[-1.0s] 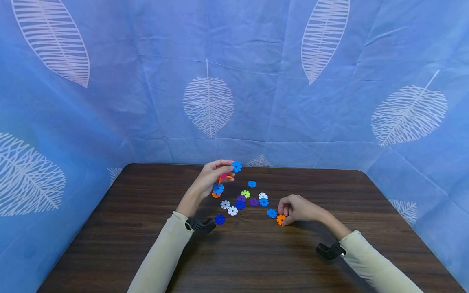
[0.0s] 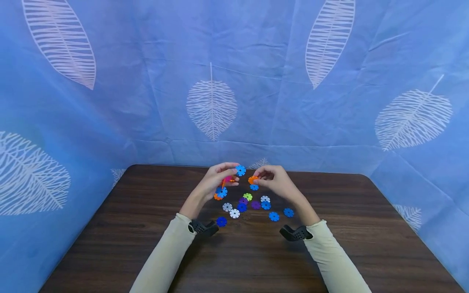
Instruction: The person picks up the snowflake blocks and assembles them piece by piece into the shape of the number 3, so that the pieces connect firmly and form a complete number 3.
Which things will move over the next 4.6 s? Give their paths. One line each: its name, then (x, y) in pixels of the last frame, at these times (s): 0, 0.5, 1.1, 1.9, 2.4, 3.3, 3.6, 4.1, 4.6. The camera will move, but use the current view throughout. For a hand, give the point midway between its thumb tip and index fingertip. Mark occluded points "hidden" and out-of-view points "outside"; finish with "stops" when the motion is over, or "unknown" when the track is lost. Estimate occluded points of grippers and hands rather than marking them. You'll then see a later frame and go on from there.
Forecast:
orange snowflake block: (253, 180) (249, 173) (246, 174) (246, 175) stops
right hand: (259, 179) (256, 174) (253, 175) (253, 176) (252, 175) (263, 188) (273, 203) (277, 216) (277, 217)

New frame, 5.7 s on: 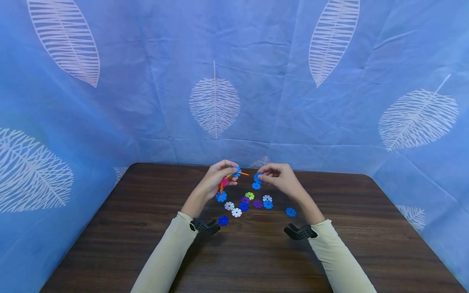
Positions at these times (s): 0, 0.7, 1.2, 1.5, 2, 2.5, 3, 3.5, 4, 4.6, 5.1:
light blue snowflake block: (258, 177) (252, 173) (250, 172) (251, 173) (251, 174) (251, 174) stops
right hand: (264, 175) (259, 171) (258, 170) (258, 170) (257, 172) (257, 172) (256, 170) (257, 167) (258, 168) (257, 168) (268, 167)

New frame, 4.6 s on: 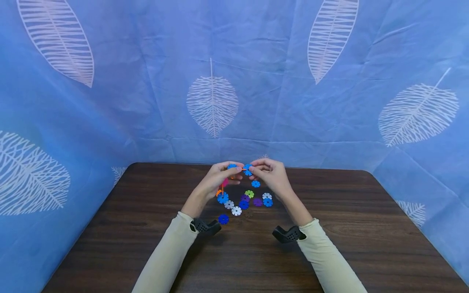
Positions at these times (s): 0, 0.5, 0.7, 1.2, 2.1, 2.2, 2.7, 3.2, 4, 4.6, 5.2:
light blue snowflake block: (289, 210) (289, 210) (289, 210) (289, 210) (290, 210) (290, 209) (276, 194) (254, 168) (250, 166) stops
right hand: (255, 166) (267, 165) (273, 169) (290, 193) (295, 210) (296, 210) (280, 192) (262, 170) (258, 168) stops

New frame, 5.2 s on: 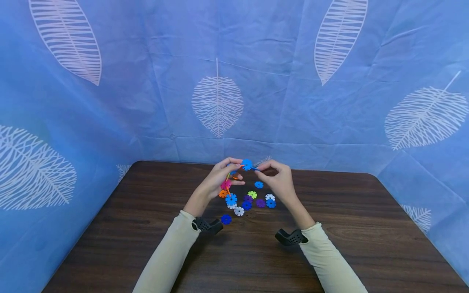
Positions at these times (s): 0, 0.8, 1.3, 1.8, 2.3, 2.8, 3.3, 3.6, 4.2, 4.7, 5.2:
chain of joined multicolored snowflake blocks: (226, 185) (227, 185) (228, 189) (230, 192) (230, 191) (229, 194) (230, 194) (230, 195) (230, 195) (229, 198) (225, 194)
light blue snowflake block: (247, 164) (247, 164) (247, 167) (246, 168) (247, 169) (245, 171) (245, 171) (245, 170) (245, 170) (244, 174) (238, 169)
light blue snowflake block: (254, 168) (254, 168) (254, 168) (254, 169) (254, 170) (252, 172) (252, 173) (251, 172) (252, 172) (250, 174) (245, 170)
right hand: (262, 171) (261, 171) (261, 171) (261, 172) (260, 173) (259, 175) (259, 175) (258, 175) (257, 174) (256, 174) (256, 199)

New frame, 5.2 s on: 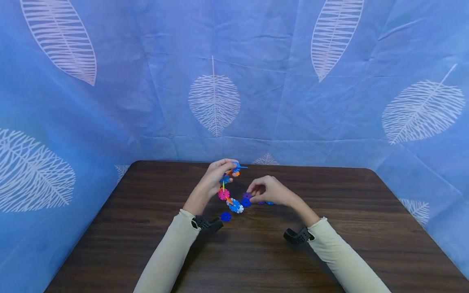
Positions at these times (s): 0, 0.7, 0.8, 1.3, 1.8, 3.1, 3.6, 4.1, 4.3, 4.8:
dark brown snowflake block: hidden (251, 209) (251, 209) (253, 203) (255, 179) (251, 171) stops
right hand: (255, 197) (254, 212) (255, 211) (259, 202) (260, 178) (257, 167) stops

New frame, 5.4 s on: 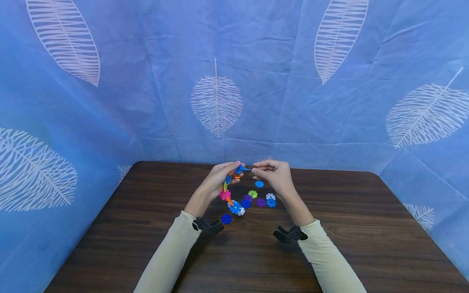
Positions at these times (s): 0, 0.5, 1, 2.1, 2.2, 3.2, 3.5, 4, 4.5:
chain of joined multicolored snowflake blocks: (226, 193) (234, 203) (235, 208) stops
dark brown snowflake block: (251, 172) (255, 177) (249, 182) (247, 183) stops
light blue snowflake block: (271, 203) (271, 203) (271, 203) (271, 203) (271, 203) (260, 187) (256, 183) (252, 182) (249, 181)
left hand: (248, 165) (253, 176) (254, 181) (252, 183) (252, 183) (249, 180) stops
right hand: (258, 167) (262, 172) (257, 179) (275, 203) (275, 204) (265, 185) (261, 182) (258, 182) (256, 182)

